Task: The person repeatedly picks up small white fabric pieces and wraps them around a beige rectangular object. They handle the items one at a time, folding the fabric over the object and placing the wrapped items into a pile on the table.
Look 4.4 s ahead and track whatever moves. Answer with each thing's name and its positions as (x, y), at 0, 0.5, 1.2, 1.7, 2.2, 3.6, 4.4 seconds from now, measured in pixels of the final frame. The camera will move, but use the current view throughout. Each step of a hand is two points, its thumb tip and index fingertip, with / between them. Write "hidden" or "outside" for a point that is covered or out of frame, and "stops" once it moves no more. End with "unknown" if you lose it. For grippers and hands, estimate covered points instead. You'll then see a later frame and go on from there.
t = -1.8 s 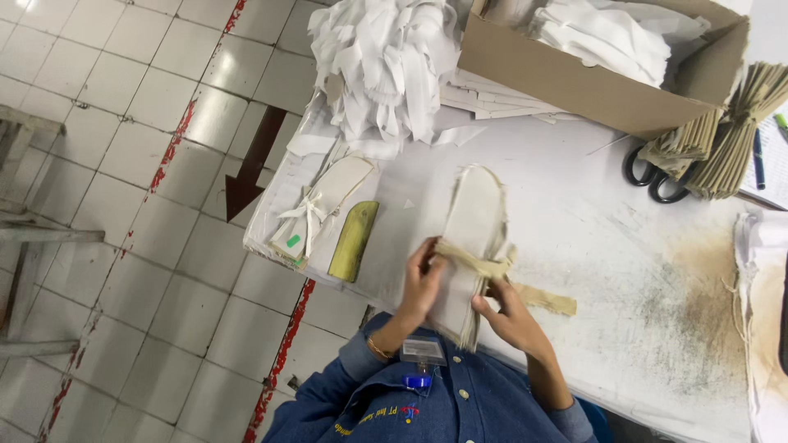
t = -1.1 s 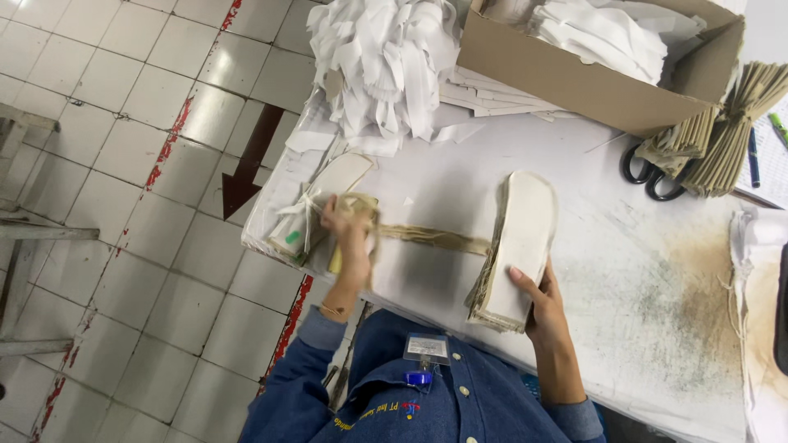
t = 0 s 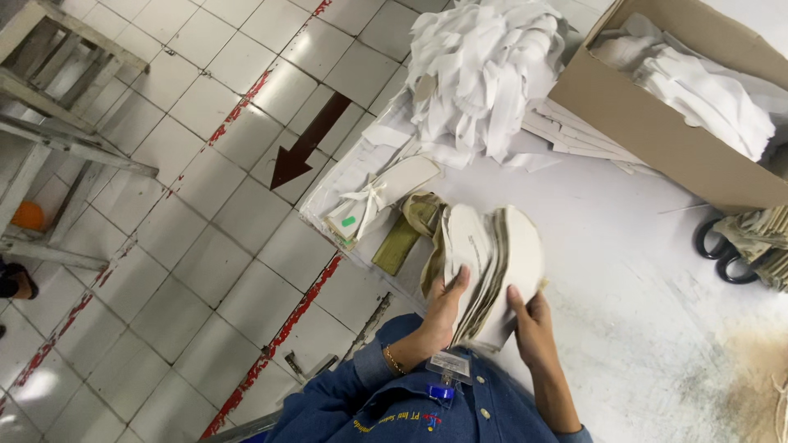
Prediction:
stack of white and beige fabric pieces: (507, 273) (576, 238) (504, 241) (510, 253) stops
stack of white pieces with printed text: (463, 252) (419, 256) (390, 184) stops
olive-beige flat template: (398, 244) (398, 244) (398, 244) (414, 220) (402, 222) outside outside
white and beige fabric piece: hidden hidden hidden hidden hidden (584, 276) outside
left hand: (467, 270)/(469, 264) (425, 251)/(390, 228) (376, 188)/(371, 154) (416, 244)/(401, 220) (401, 251)/(389, 218) (577, 262)/(575, 261) outside
right hand: (512, 289)/(511, 273) (555, 274)/(588, 253) (488, 290)/(498, 264) (515, 307)/(516, 293) (514, 334)/(511, 322) (620, 436)/(617, 435) outside

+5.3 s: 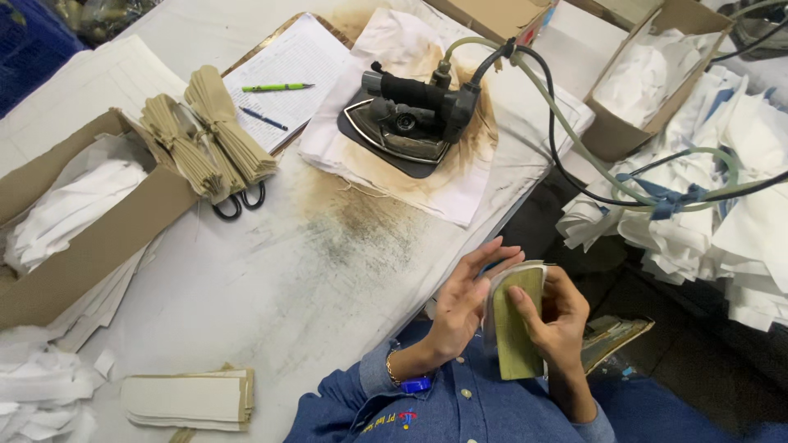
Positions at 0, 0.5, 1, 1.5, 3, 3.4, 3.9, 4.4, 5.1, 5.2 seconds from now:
olive-beige flat template: (518, 324) (493, 314) (404, 342) hidden (342, 314) (405, 292) (366, 307) (360, 280) (353, 253) (362, 252)
white and beige fabric piece: (502, 308) (472, 304) (368, 317) (378, 231) (321, 304) stops
white and beige fabric piece: hidden hidden hidden hidden (247, 339) (284, 323) (253, 332) (355, 270) (301, 309) (303, 307)
left hand: (487, 282)/(498, 242) (436, 268)/(444, 222) (388, 337)/(389, 334) (290, 417)/(292, 393) (321, 287)/(322, 268) (327, 281)/(343, 246) (352, 318)/(363, 314) (315, 386)/(318, 380) (316, 254)/(303, 232) (307, 248)/(301, 238)
right hand: (512, 290)/(521, 281) (482, 282)/(490, 277) (346, 315)/(339, 303) (369, 186)/(366, 192) (361, 291)/(364, 281) (393, 275)/(398, 260) (333, 278)/(342, 278) (372, 203)/(380, 203) (333, 233)/(337, 227) (344, 225)/(351, 224)

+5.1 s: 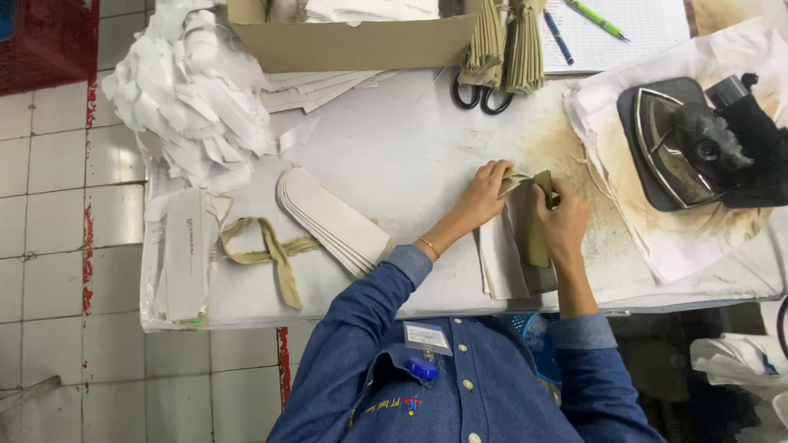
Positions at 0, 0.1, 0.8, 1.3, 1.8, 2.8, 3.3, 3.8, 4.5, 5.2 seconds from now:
olive-beige flat template: (539, 219) (547, 224) (551, 248) (549, 233) (540, 246) (532, 260) (546, 259) (554, 265) (560, 236) (533, 222)
white and beige fabric piece: (515, 239) (521, 240) (516, 220) (516, 220) (516, 220) (516, 220) (516, 220) (516, 220) (516, 220) hidden
white and beige fabric piece: hidden hidden hidden hidden (578, 272) (688, 176) (693, 172) (637, 220) (644, 177) (533, 227)
left hand: (504, 192)/(513, 166) (504, 182)/(511, 170) (388, 182)/(359, 161) (300, 204)/(266, 196) (490, 234)/(486, 232) (522, 224)/(531, 206) (541, 220)/(555, 189) (549, 234)/(550, 187) (550, 253)/(577, 236) (409, 216)/(405, 202)
right hand: (539, 188)/(546, 186) (556, 190)/(558, 194) (532, 218)/(544, 226) (531, 202)/(541, 206) (553, 235)/(552, 230) (555, 243)/(547, 238) (536, 231)/(546, 237) (542, 240)/(548, 234) (558, 185)/(566, 174) (521, 196)/(529, 195)

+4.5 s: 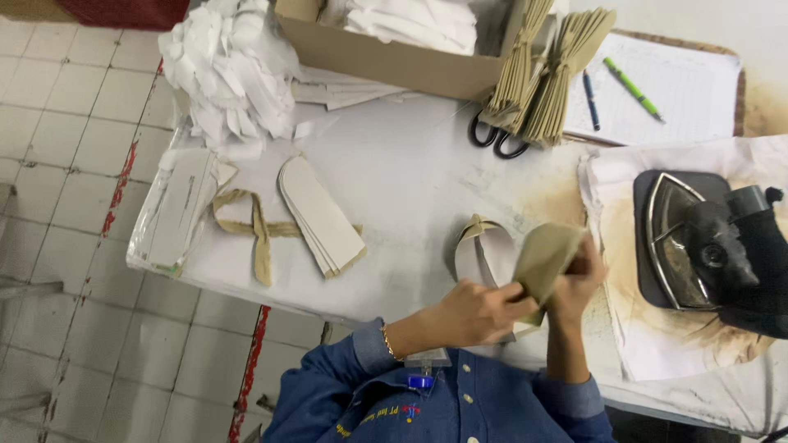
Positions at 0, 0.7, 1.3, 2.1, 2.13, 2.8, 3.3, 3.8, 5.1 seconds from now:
olive-beige flat template: (537, 302) (520, 279) (513, 268) (526, 285) (523, 286) (484, 312) (478, 306) (507, 327) (529, 260)
white and beige fabric piece: (544, 263) (477, 282) (469, 280) stops
white and beige fabric piece: hidden hidden hidden (353, 205) (379, 222) (508, 272) (507, 292) (504, 289) (533, 310)
left hand: (515, 315)/(543, 305) (394, 237)/(394, 223) (308, 197)/(281, 180) (361, 212)/(363, 209) (383, 226)/(386, 222) (478, 268)/(482, 259) (480, 277)/(494, 264) (486, 290)/(514, 268) (385, 212)/(360, 188)
right hand: (549, 250)/(560, 242) (515, 250)/(524, 252) (517, 230)/(518, 216) (539, 259)/(545, 263) (536, 268)/(539, 267) (515, 292)/(510, 283) (506, 301)/(505, 291) (508, 294)/(515, 279) (526, 271)/(531, 256)

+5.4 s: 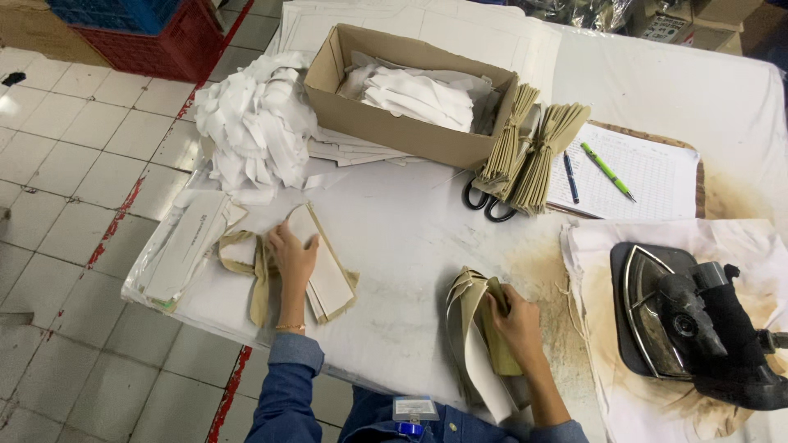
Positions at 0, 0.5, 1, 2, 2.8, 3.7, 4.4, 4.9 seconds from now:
olive-beige flat template: (500, 330) (499, 328) (495, 356) (474, 356) (510, 390) hidden (501, 329) (528, 337)
white and beige fabric piece: (485, 354) (498, 323) (498, 323) (498, 323) (498, 323) (498, 323) hidden hidden
white and beige fabric piece: hidden (302, 242) (468, 297) (499, 347) (505, 362) (543, 363) (521, 358) (504, 321)
left hand: (316, 237)/(289, 224) (294, 227)/(284, 216) (440, 306)/(436, 306) (470, 330)/(488, 320) (494, 350)/(486, 369) (452, 323)/(464, 318) (488, 305)/(483, 257) (406, 261)/(381, 221)
right hand: (491, 298)/(495, 296) (502, 296)/(505, 294) (510, 345)/(513, 344) (479, 349)/(489, 344) (500, 356)/(515, 355) (520, 321)/(524, 308) (491, 297)/(497, 288) (533, 310)/(520, 301)

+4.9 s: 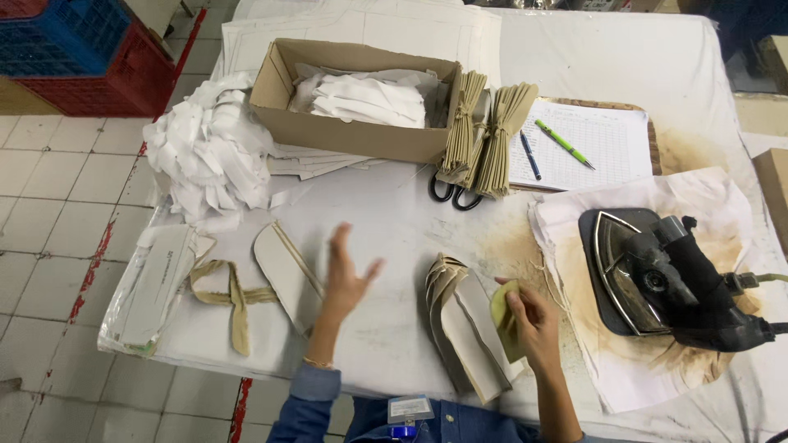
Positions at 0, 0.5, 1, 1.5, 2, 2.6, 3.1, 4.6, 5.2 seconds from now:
olive-beige flat template: (507, 320) (495, 336) (491, 332) (456, 347) (449, 374) (483, 378) (490, 342) (482, 308) (530, 323)
white and beige fabric piece: hidden (277, 263) (285, 250) (459, 335) (470, 336) (467, 348) (477, 325) (467, 333) (474, 333)
left hand: (380, 265)/(349, 229) (283, 259)/(247, 242) (275, 255)/(275, 253) (459, 357)/(447, 325) (446, 326)/(454, 313) (447, 343)/(475, 328) (470, 327)/(464, 345) (274, 256)/(253, 244) (256, 248)/(248, 242)
right hand: (508, 293)/(495, 286) (491, 306)/(489, 301) (497, 308)/(500, 312) (476, 345)/(479, 340) (468, 362)/(481, 345) (478, 350)/(491, 353) (485, 320)/(491, 310) (478, 276)/(481, 275) (542, 290)/(538, 292)

